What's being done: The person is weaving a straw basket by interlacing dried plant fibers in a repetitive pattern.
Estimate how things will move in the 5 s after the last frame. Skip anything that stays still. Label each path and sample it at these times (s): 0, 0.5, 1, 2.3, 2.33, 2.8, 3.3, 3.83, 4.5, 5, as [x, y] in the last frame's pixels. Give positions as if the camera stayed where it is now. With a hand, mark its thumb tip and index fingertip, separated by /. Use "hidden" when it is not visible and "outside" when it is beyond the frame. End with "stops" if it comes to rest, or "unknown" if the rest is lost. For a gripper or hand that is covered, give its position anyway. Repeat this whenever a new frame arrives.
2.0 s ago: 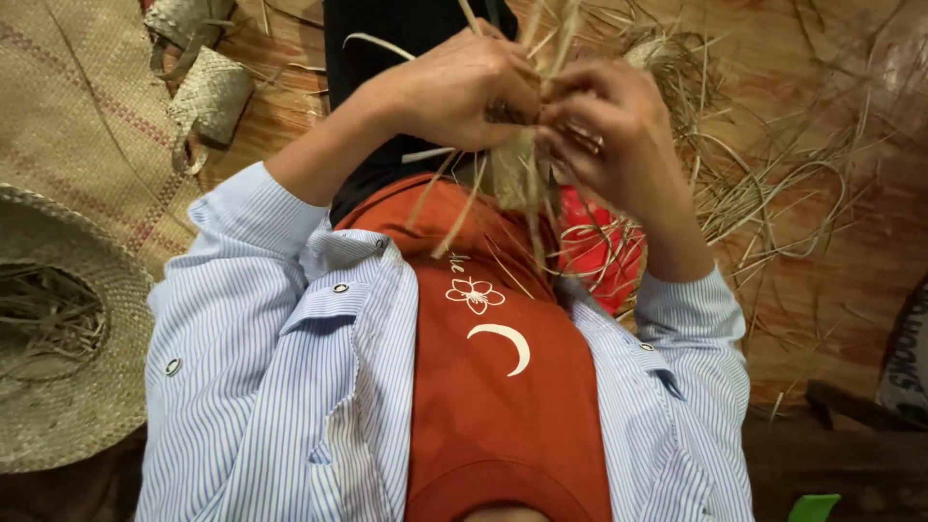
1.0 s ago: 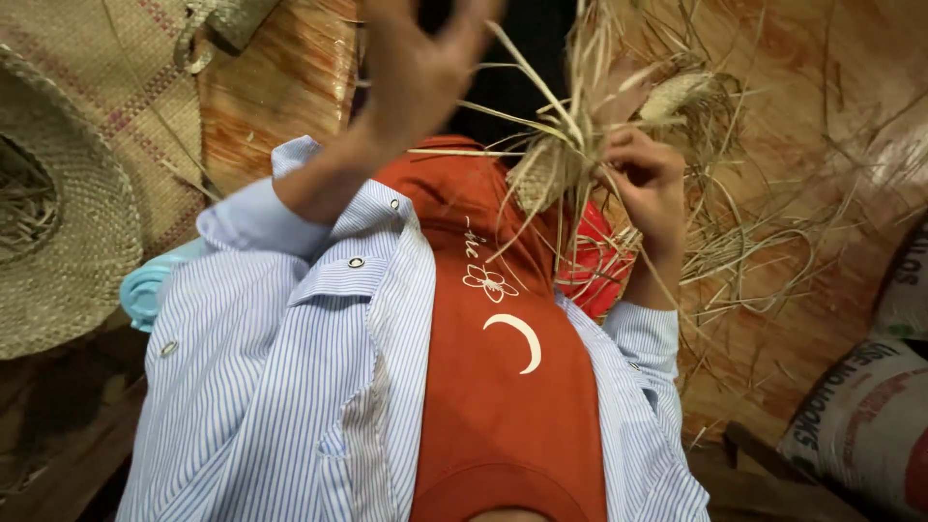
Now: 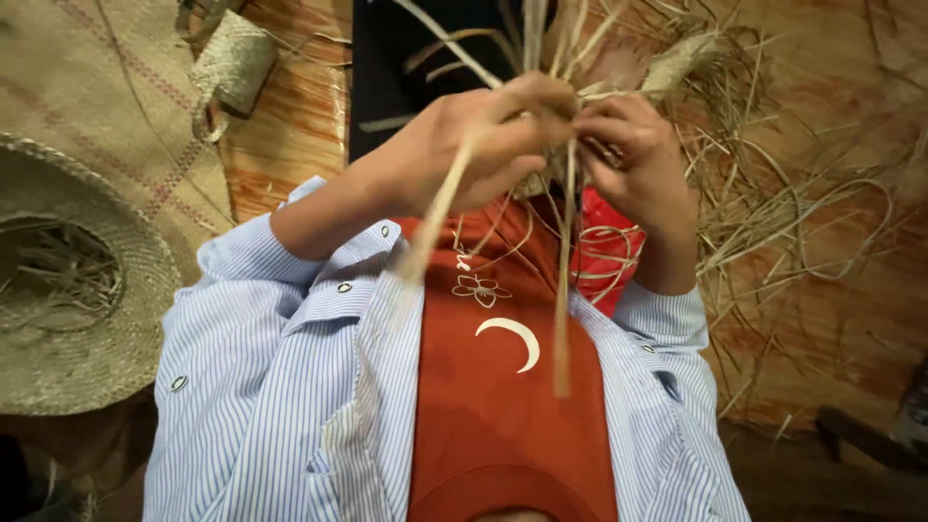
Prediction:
left hand: [526, 166]/[563, 137] [526, 119]/[539, 112] [486, 30]/[525, 20] [534, 146]/[536, 138] [535, 146]/[537, 138] [539, 148]/[541, 142] [540, 151]/[544, 140] [541, 155]/[548, 144] [541, 155]/[549, 145] [533, 145]/[529, 146]
right hand: [581, 150]/[570, 129] [568, 130]/[558, 120] [576, 118]/[570, 112] [577, 166]/[575, 155] [579, 164]/[576, 154] [571, 165]/[581, 167] [590, 160]/[603, 167] [570, 149]/[580, 144] [571, 146]/[571, 138] [549, 193]/[539, 183]

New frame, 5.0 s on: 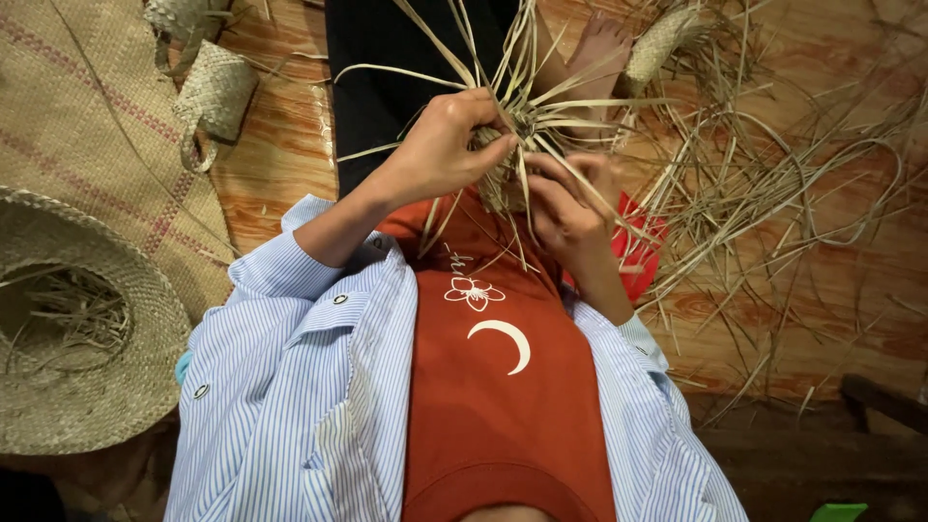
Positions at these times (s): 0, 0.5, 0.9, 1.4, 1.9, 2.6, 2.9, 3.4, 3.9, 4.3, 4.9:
left hand: [507, 140]/[502, 141] [512, 144]/[503, 146] [509, 152]/[511, 147] [511, 156]/[513, 151] [511, 145]/[507, 142] [527, 157]/[511, 152] [520, 151]/[527, 151] [527, 158]/[523, 152] [525, 147]/[517, 136] [523, 144]/[519, 136] [519, 144]/[520, 141]
right hand: [529, 187]/[519, 178] [544, 138]/[543, 134] [537, 142]/[539, 141] [708, 97]/[689, 98] [543, 140]/[561, 131] [568, 119]/[589, 118] [559, 121]/[583, 118] [568, 102]/[597, 96] [531, 126]/[550, 123] [547, 115]/[563, 113] [538, 115]/[543, 116]

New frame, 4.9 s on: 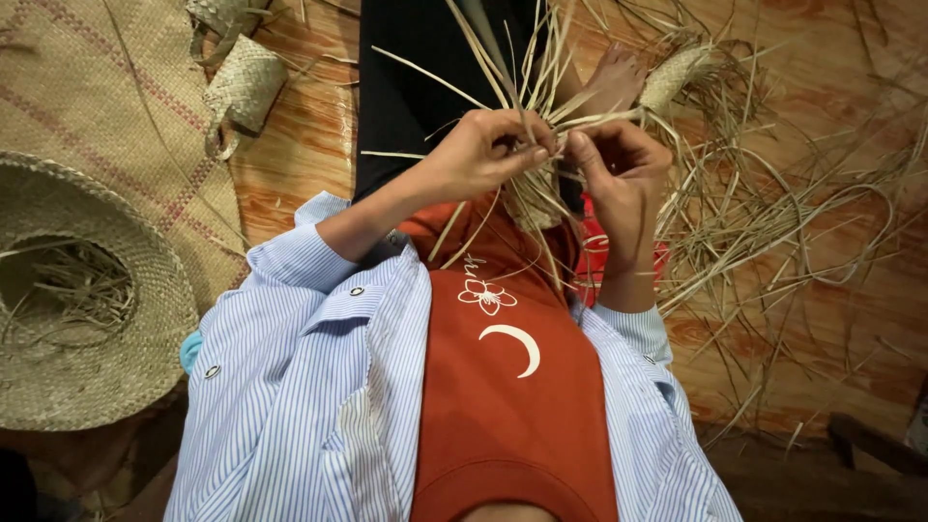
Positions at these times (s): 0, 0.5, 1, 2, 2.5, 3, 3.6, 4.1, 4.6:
partly woven straw basket: [539, 171] [540, 170] [541, 172] [539, 172] [556, 135] [542, 114] [545, 117] [530, 152] [532, 155]
left hand: [545, 157]/[546, 154] [542, 167]/[543, 160] [542, 171]/[538, 163] [540, 174]/[542, 167] [573, 155]/[556, 157] [563, 123]/[544, 130] [550, 120]/[557, 116] [532, 142]/[541, 135] [528, 149]/[541, 139]
right hand: [565, 131]/[569, 133] [554, 157]/[571, 153] [549, 162]/[556, 163] unknown

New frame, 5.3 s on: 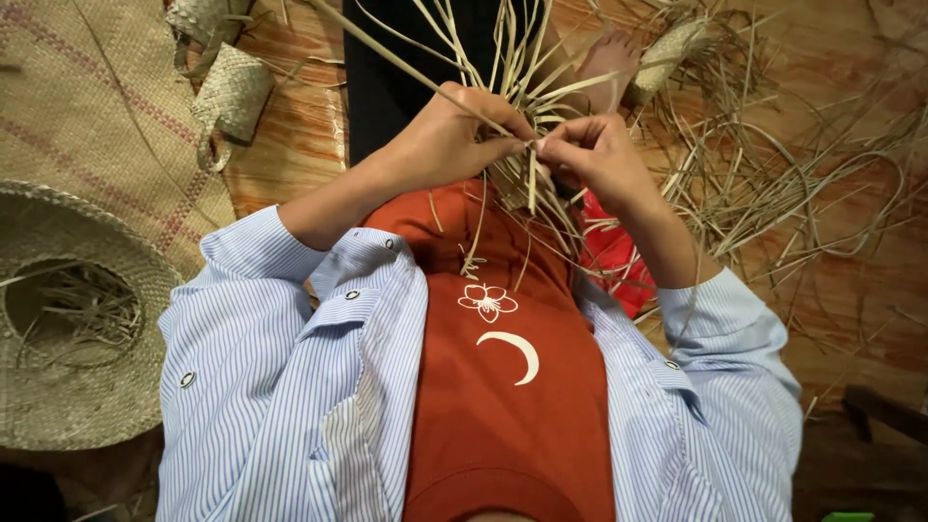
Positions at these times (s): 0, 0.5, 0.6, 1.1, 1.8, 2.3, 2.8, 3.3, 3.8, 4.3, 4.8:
partly woven straw basket: [519, 157] [523, 156] [521, 156] [517, 159] [514, 159] [515, 154] [512, 146] [508, 145] [506, 143] [508, 144] [512, 148]
left hand: [515, 149]/[530, 141] [518, 153]/[534, 141] [514, 153]/[530, 136] [506, 158]/[530, 114] [502, 154]/[526, 113] [501, 156]/[524, 111] [500, 148]/[515, 104] [499, 147]/[509, 103] [498, 144]/[509, 102] [497, 146]/[508, 99] [504, 155]/[512, 136]
right hand: [540, 151]/[537, 158] [541, 163]/[544, 173] [540, 165]/[541, 174] [533, 167]/[540, 180] [530, 176]/[528, 183] [534, 160]/[534, 148] [514, 171]/[521, 149] [514, 168]/[523, 134] [514, 162]/[528, 131] [512, 162]/[519, 150] [522, 158]/[524, 147]

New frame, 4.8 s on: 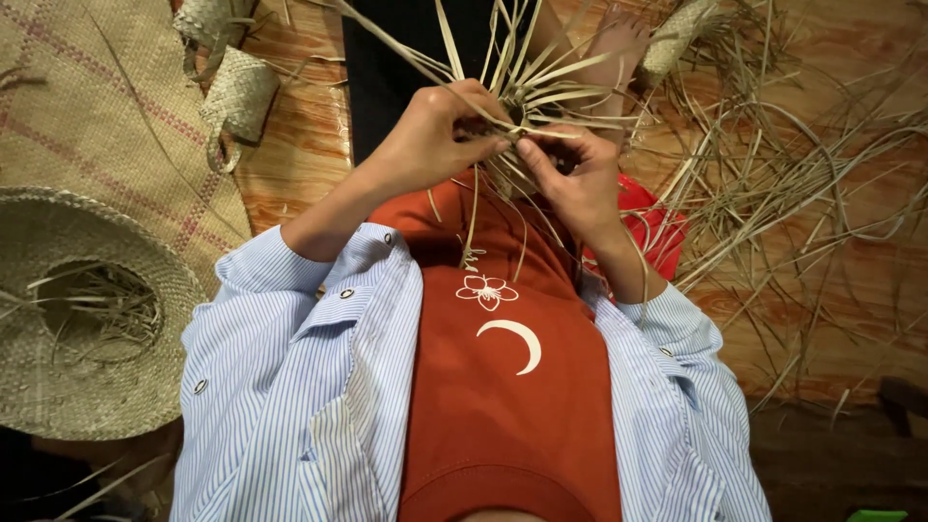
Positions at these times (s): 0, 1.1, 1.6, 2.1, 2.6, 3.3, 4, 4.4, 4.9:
left hand: [501, 146]/[508, 126] [503, 135]/[500, 103] [496, 134]/[488, 103] [494, 138]/[492, 114] [505, 146]/[512, 134] [494, 140]/[502, 139] [495, 121]/[499, 132] [493, 143]/[513, 94] [451, 81]/[429, 47]
right hand: [521, 149]/[522, 137] [518, 148]/[531, 111] [508, 165]/[505, 152] [505, 169]/[512, 140] [524, 145]/[529, 138] [520, 144]/[528, 146] [517, 137]/[529, 128] [534, 135]/[537, 132] [543, 137]/[549, 124]

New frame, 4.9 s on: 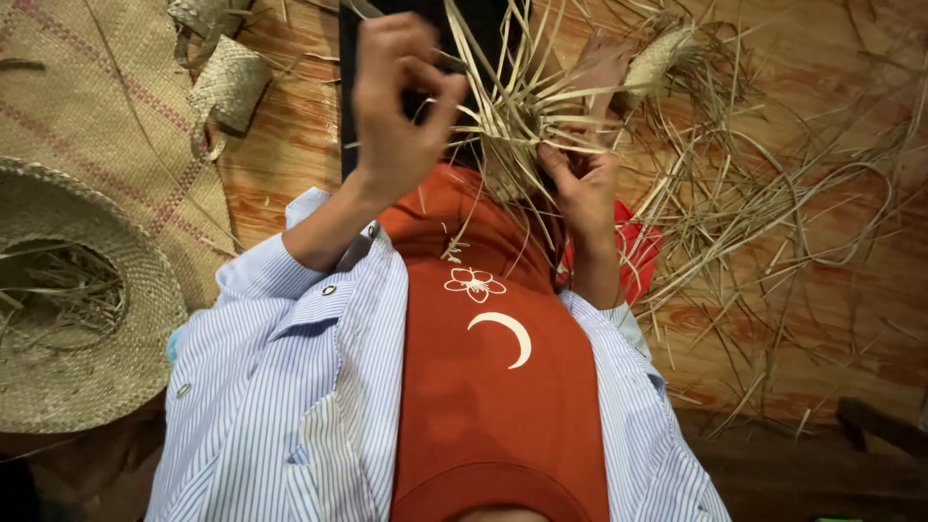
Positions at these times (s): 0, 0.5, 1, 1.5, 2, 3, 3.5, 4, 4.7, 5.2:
left hand: [460, 90]/[444, 55] [511, 165]/[519, 136] [502, 157]/[513, 145] [504, 161]/[513, 139] [500, 158]/[501, 136] [500, 159]/[517, 145] [506, 148]/[512, 139] [510, 148]/[511, 145] [513, 151]/[547, 131] [502, 140]/[519, 132]
right hand: [541, 152]/[546, 140] [538, 158]/[543, 147] [527, 163]/[534, 151] [500, 227]/[520, 222] [528, 177]/[549, 161] [520, 184]/[517, 171] [497, 214]/[514, 174] [543, 157]/[544, 134] [611, 125]/[703, 93] [858, 234]/outside

